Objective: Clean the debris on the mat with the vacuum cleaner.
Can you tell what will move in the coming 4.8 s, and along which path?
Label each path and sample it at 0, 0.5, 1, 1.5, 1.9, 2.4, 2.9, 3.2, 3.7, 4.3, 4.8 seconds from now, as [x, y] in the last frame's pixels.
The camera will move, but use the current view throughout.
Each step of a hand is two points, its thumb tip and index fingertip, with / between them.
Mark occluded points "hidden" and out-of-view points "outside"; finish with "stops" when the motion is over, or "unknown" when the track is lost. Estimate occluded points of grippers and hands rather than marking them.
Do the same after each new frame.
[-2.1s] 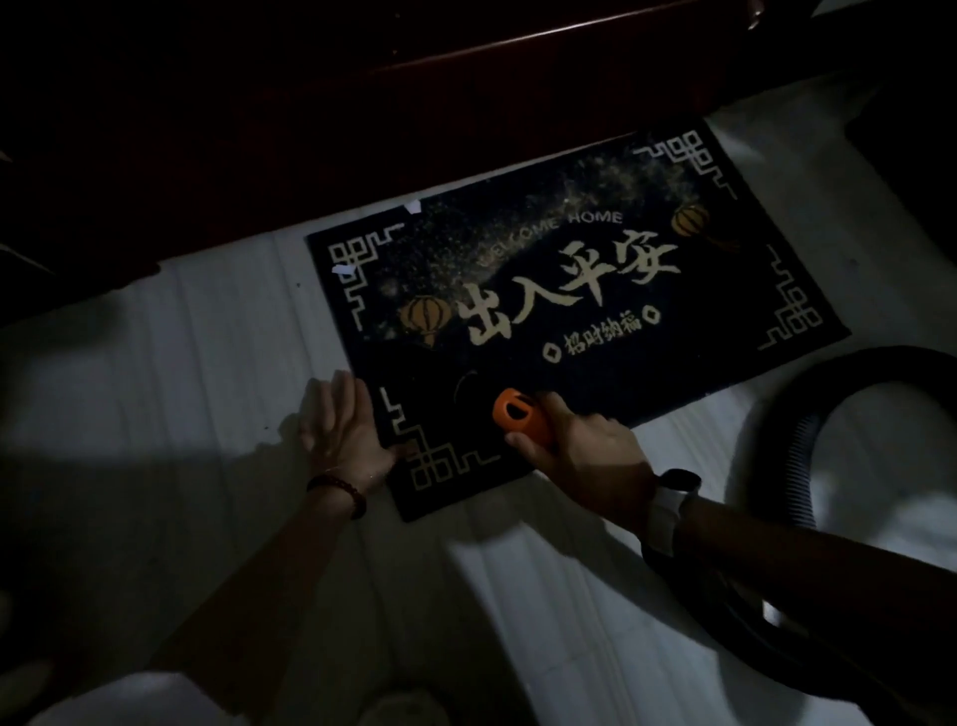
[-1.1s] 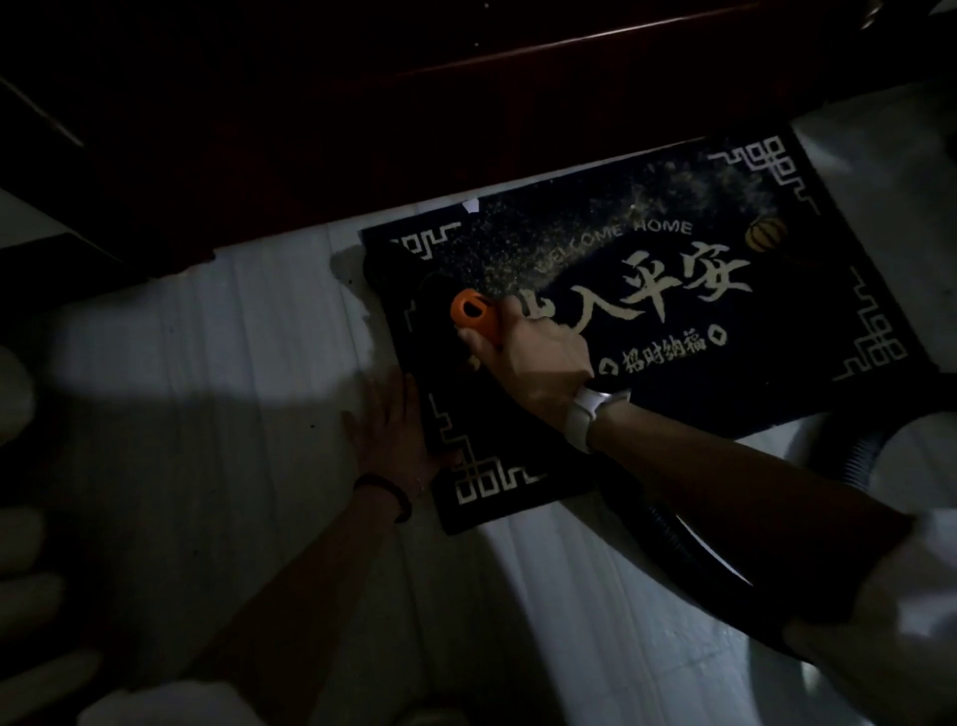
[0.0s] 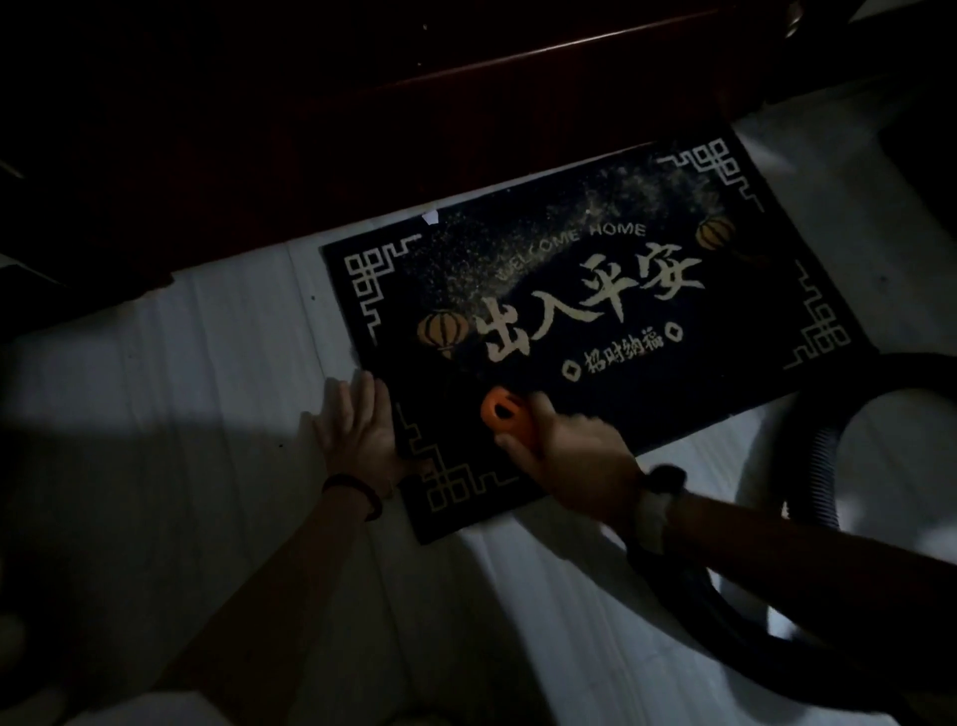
black vacuum hose with orange handle and nozzle: [507, 415] [628, 384] [585, 419] [572, 534] [649, 414] [650, 398] [550, 433] [652, 349] [612, 357] [647, 342] [632, 355]
left hand: [438, 454]/[377, 372] [438, 455]/[380, 375] [434, 462]/[382, 378] [414, 454]/[381, 378] [407, 446]/[401, 381] [462, 460]/[409, 382] stops
right hand: [494, 426]/[516, 391] [613, 394]/[635, 375] [576, 429]/[599, 402] [560, 559]/[568, 499] [635, 422]/[656, 393] [634, 418]/[661, 388] [562, 476]/[582, 462] [645, 379]/[663, 386] [613, 386]/[621, 392] [641, 374]/[652, 379] [633, 387]/[639, 397]

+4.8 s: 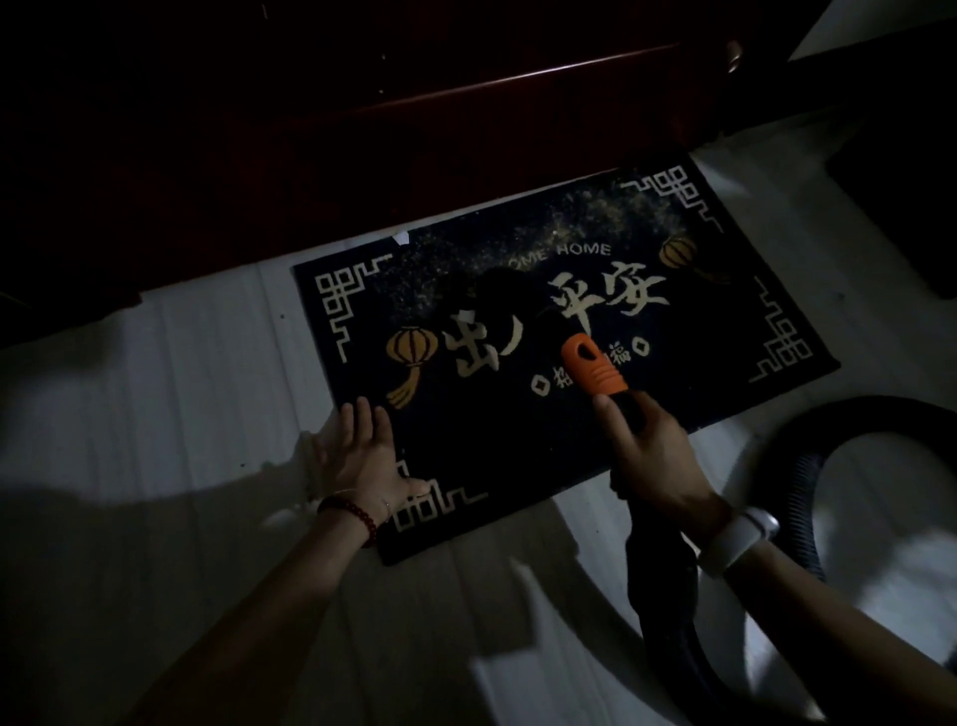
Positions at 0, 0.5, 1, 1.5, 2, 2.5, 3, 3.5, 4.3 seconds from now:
black vacuum hose with orange handle and nozzle: [591, 364] [584, 362] [581, 360] [498, 400] [489, 391] [463, 337] [545, 263] [508, 272] [503, 272]
left hand: [428, 477]/[375, 400] [430, 478]/[374, 400] [431, 478]/[376, 401] [427, 480]/[383, 376] [434, 475]/[386, 379] [436, 472]/[388, 378] [431, 481]/[386, 379] [427, 476]/[389, 378] [447, 425]/[396, 340]
right hand: [592, 396]/[600, 406] [591, 388]/[590, 401] [590, 392]/[594, 404] [503, 437]/[526, 430] [492, 433]/[514, 421] [466, 370]/[492, 367] [539, 284]/[562, 294] [514, 294]/[537, 295] [502, 290]/[519, 250]

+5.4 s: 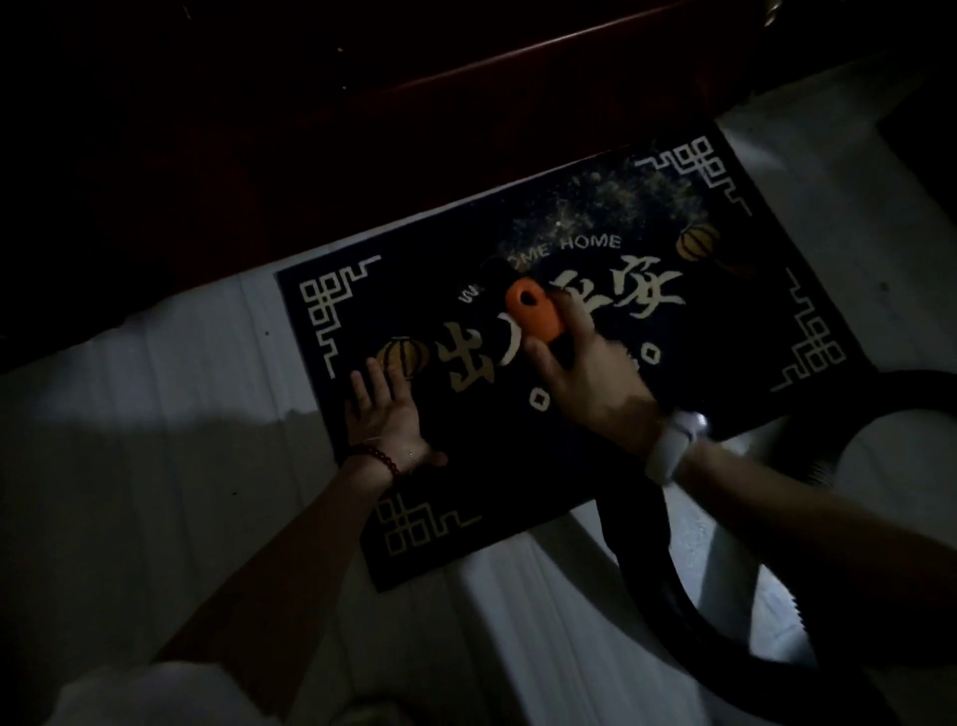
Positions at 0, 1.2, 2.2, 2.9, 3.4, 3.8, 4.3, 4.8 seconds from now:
black vacuum hose with orange handle and nozzle: [532, 308] [623, 360] [714, 282] [583, 340] [625, 321] [666, 279] [537, 369] [571, 311]
left hand: [447, 457]/[391, 358] [445, 457]/[389, 362] [447, 459]/[388, 361] [511, 363]/[470, 315] [503, 380]/[466, 343] [469, 404]/[438, 365] [462, 379]/[419, 355] [462, 376]/[422, 351]
right hand: [528, 337]/[547, 284] [617, 391]/[636, 330] [695, 303]/[730, 268] [563, 351]/[591, 306] [604, 331]/[631, 284] [637, 286]/[665, 255] [519, 380]/[536, 320] [549, 321]/[574, 273]

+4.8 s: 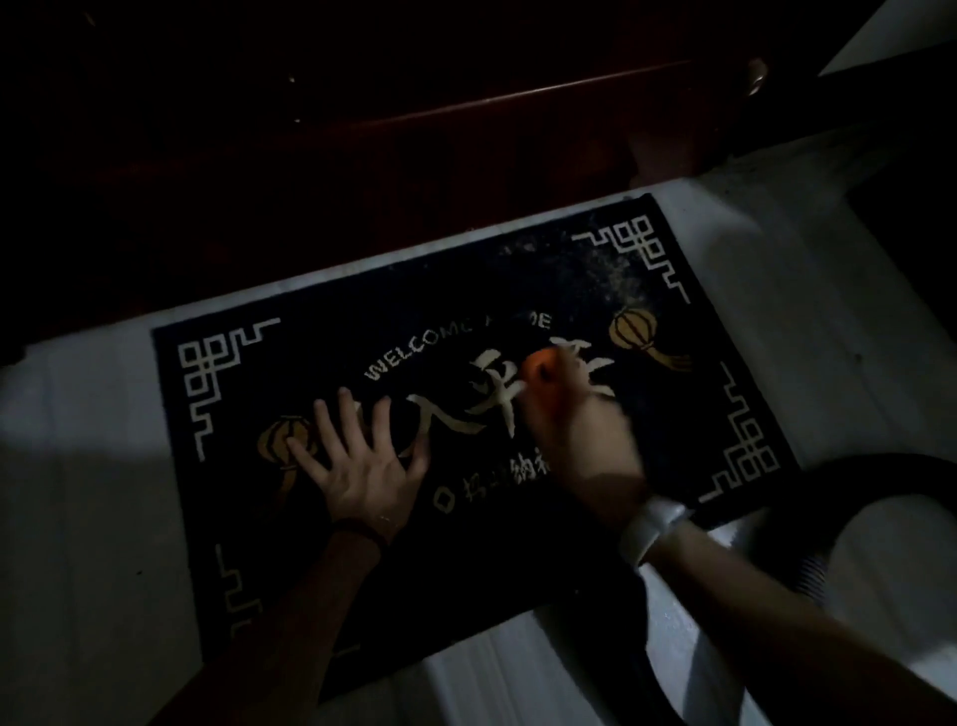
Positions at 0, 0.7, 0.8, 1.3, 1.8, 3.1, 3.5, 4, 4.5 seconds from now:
black vacuum hose with orange handle and nozzle: [544, 379] [514, 350] [617, 306] [627, 301] [648, 310] [610, 308] [692, 308] [707, 335] [659, 391]
left hand: [422, 437]/[379, 405] [419, 438]/[377, 408] [420, 436]/[380, 408] [421, 439]/[383, 408] [420, 430]/[385, 417] [528, 410]/[461, 343] [521, 412]/[462, 348] stops
right hand: [520, 390]/[549, 336] [498, 356]/[515, 314] [589, 306]/[612, 280] [602, 307]/[627, 279] [622, 314]/[649, 289] [593, 311]/[614, 282] [668, 308]/[691, 287] [681, 343]/[703, 312] [643, 400]/[664, 352]

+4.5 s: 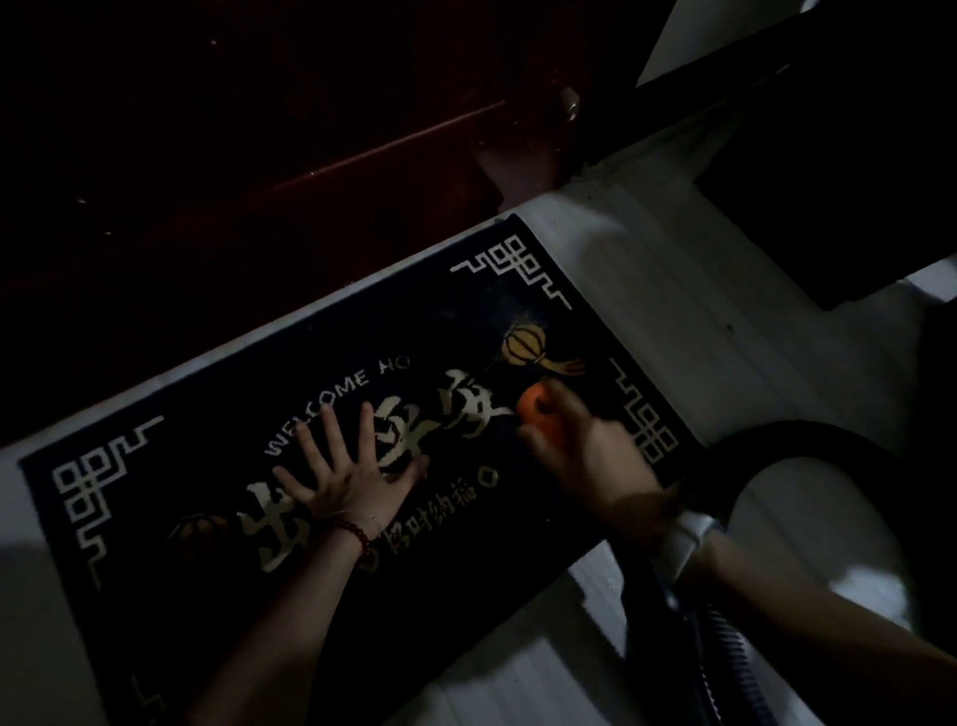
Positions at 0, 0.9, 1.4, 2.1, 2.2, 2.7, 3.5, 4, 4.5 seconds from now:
black vacuum hose with orange handle and nozzle: [541, 410] [556, 432] [591, 405] [522, 429] [535, 412] [546, 373] [426, 393] [608, 405] [692, 532]
left hand: [430, 455]/[364, 401] [430, 454]/[364, 402] [429, 453]/[364, 401] [432, 453]/[365, 401] [431, 452]/[364, 401] [430, 453]/[362, 399] [426, 460]/[359, 403] [440, 478]/[361, 403] [446, 593]/[415, 515]
right hand: [526, 423]/[541, 370] [541, 446]/[557, 392] [571, 415]/[591, 370] [509, 442]/[530, 380] [519, 422]/[540, 361] [526, 381]/[549, 326] [416, 404]/[429, 351] [585, 416]/[607, 373] [668, 546]/[695, 484]

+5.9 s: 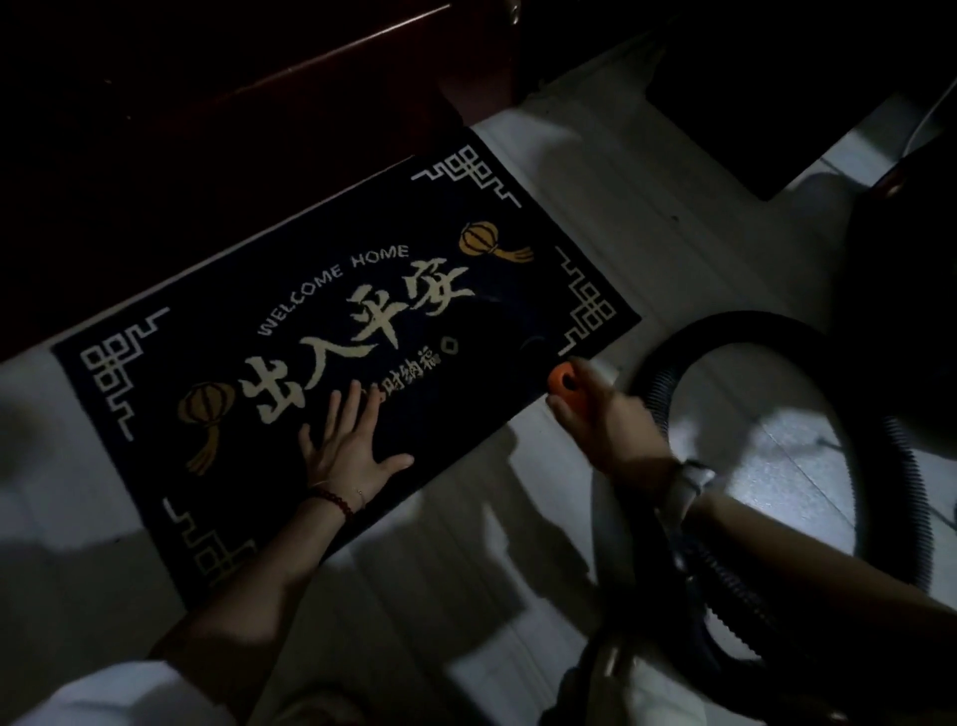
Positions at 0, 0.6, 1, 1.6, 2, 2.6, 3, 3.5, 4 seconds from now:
black vacuum hose with orange handle and nozzle: [568, 385] [339, 511] [447, 538] [496, 550] [529, 540] [724, 368] [513, 431] [422, 248] [279, 379]
left hand: [411, 450]/[373, 380] [257, 602]/[200, 530] [252, 596]/[188, 532] [282, 579]/[231, 514] [362, 515]/[335, 456] [373, 505]/[344, 448] [375, 505]/[348, 408] [324, 479]/[269, 398] [241, 489]/[221, 480]
right hand: [548, 396]/[563, 353] [329, 530]/[320, 453] [432, 550]/[419, 480] [488, 571]/[473, 502] [520, 559]/[512, 479] [697, 372]/[717, 349] [500, 447]/[508, 385] [400, 258]/[426, 233] [261, 394]/[272, 336]

